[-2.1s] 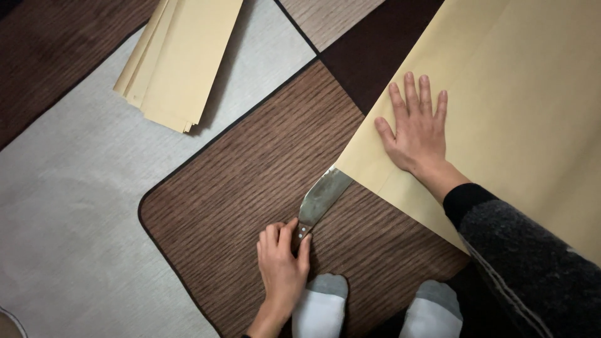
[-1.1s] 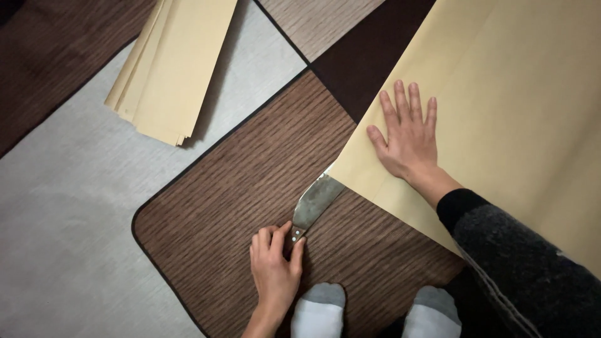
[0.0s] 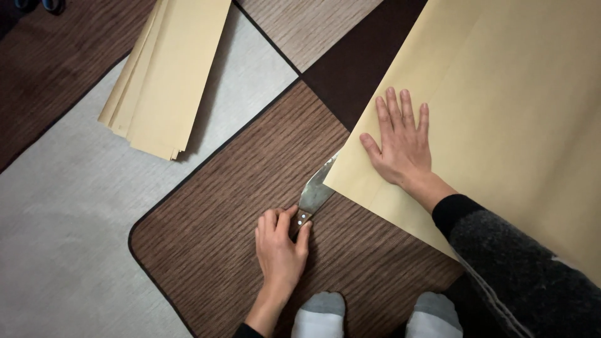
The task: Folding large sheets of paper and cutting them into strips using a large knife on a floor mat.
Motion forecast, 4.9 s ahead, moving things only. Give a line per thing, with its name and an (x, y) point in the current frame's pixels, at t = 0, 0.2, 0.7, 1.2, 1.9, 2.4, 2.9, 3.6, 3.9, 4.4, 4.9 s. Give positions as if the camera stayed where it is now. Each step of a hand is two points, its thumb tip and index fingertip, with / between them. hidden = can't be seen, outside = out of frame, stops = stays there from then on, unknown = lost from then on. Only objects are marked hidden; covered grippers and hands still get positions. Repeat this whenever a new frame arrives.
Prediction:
large knife with wooden handle: (315, 195) (316, 191) (318, 178) (322, 163) (329, 148) (329, 148) (324, 161) (329, 150) (333, 140) (343, 122) (349, 107)
left hand: (308, 225)/(294, 209) (309, 219)/(296, 203) (313, 209)/(301, 192) (315, 195)/(303, 175) (361, 185)/(363, 160) (336, 171)/(333, 147) (314, 191)/(299, 172) (318, 180)/(303, 163) (321, 170)/(307, 152) (329, 151)/(316, 134) (334, 136)/(320, 121)
right hand: (365, 135)/(382, 96) (365, 135)/(382, 96) (363, 135)/(381, 97) (362, 136)/(380, 97) (393, 83)/(411, 51) (400, 60)/(421, 25) (403, 60)/(423, 25) (407, 58)/(425, 26) (408, 57)/(426, 25) (409, 57)/(432, 23) (409, 60)/(437, 22)

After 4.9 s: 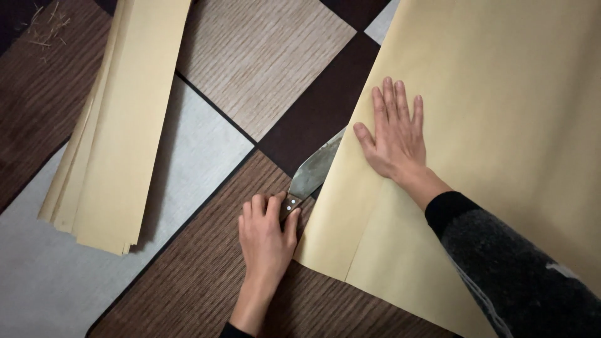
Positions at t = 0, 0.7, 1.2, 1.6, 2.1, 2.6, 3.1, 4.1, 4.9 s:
large knife with wooden handle: (307, 178) (315, 153) (317, 145) (317, 145) (317, 145) (313, 151) (315, 154) (329, 122) (340, 94)
left hand: (296, 209)/(281, 194) (306, 185)/(292, 169) (357, 188)/(356, 172) (359, 192)/(355, 165) (351, 189)/(349, 165) (302, 181)/(288, 162) (305, 183)/(291, 165) (318, 150)/(306, 132) (332, 122)/(320, 104)
right hand: (360, 125)/(380, 87) (359, 124)/(379, 87) (358, 124)/(375, 90) (379, 65)/(399, 26) (382, 52)/(403, 17) (381, 51)/(403, 17) (384, 49)/(403, 15) (389, 46)/(409, 13) (386, 48)/(410, 13)

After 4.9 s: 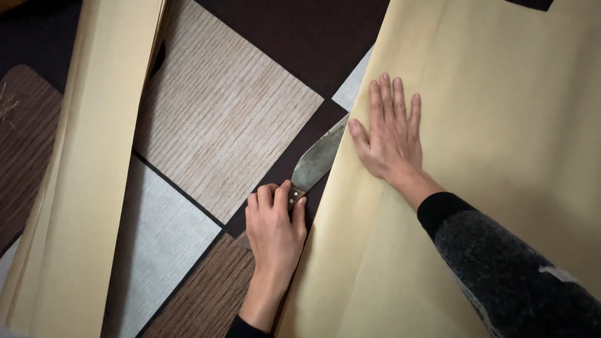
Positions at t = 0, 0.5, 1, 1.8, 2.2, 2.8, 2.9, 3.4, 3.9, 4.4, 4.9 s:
large knife with wooden handle: (310, 169) (317, 147) (325, 123) (335, 84) (342, 65) (350, 40) (351, 34) (356, 13) outside (297, 77) (249, 212)
left hand: (304, 200)/(290, 183) (311, 178)/(297, 162) (317, 156)/(304, 141) (330, 119)/(315, 104) (335, 102)/(320, 86) (341, 78)/(327, 62) (343, 73)/(328, 58) (346, 54)/(333, 40) (352, 36)/(336, 25) (297, 114)/(280, 103) (251, 253)/(229, 225)
right hand: (352, 122)/(374, 85) (350, 120)/(374, 81) (350, 120)/(374, 80) (350, 116)/(375, 75) (348, 115)/(374, 75) (349, 114)/(374, 73) (348, 114)/(373, 72) (345, 116)/(371, 72) (344, 115)/(371, 71) (348, 120)/(368, 83) (361, 124)/(375, 122)

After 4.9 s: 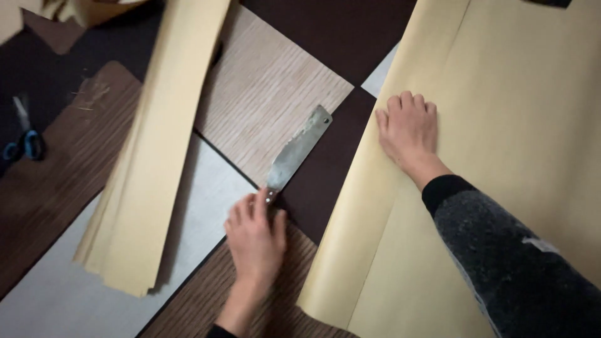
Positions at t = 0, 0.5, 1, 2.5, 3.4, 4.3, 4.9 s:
large tan paper sheet: (498, 178) (498, 178) (498, 178) (498, 178) (498, 178) (484, 172) (497, 181)
long tan paper strip: (381, 164) (381, 164) (364, 153) (158, 208) (163, 179) stops
left hand: (280, 215)/(263, 189) (345, 296)/(326, 249) (311, 274)/(306, 236) (150, 337)/(149, 331) (213, 220)/(185, 204) (305, 276)/(300, 251) (351, 306)/(355, 274)
right hand: (380, 110)/(393, 109) (387, 188)/(395, 166) (386, 224)/(384, 212) (178, 251)/(197, 227) (358, 227)/(363, 208) (384, 266)/(393, 227) (356, 248)/(368, 255)

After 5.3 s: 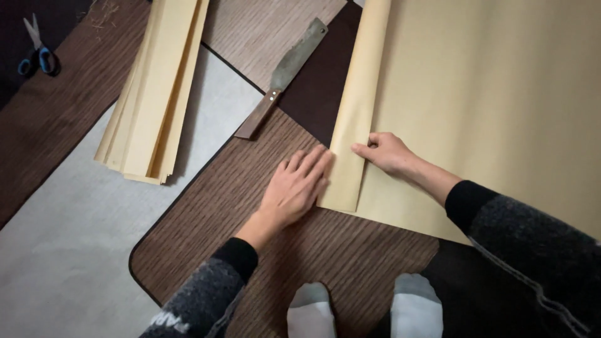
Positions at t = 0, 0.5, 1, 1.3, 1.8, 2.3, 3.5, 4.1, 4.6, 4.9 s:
large tan paper sheet: (479, 103) (476, 107) (478, 113) (476, 115) (473, 116) (471, 118) (472, 119) (469, 117) (469, 112) (473, 113)
left hand: (325, 180)/(331, 151) (326, 186)/(338, 158) (325, 191)/(336, 162) stops
right hand: (350, 152)/(360, 157) (362, 157)/(372, 162) (370, 162)/(380, 168) (371, 162)/(380, 169) (371, 164)/(380, 170) stops

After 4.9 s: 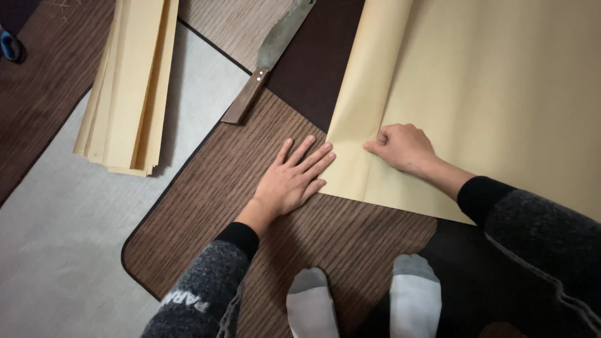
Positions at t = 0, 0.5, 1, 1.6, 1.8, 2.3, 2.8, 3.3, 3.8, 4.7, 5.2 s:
large tan paper sheet: (481, 90) (480, 90) (476, 84) (473, 83) (473, 83) (476, 82) (475, 84) (481, 83) (487, 76) (471, 73) (473, 71)
right hand: (367, 149)/(383, 155) (368, 147)/(383, 155) (329, 167)/(324, 145) (339, 136)/(329, 116) (334, 151)/(328, 131) (339, 135)/(329, 114) (338, 134)/(330, 114) (338, 134)/(330, 115) (337, 135)/(329, 113) (337, 115)/(328, 96) (334, 101)/(331, 75)

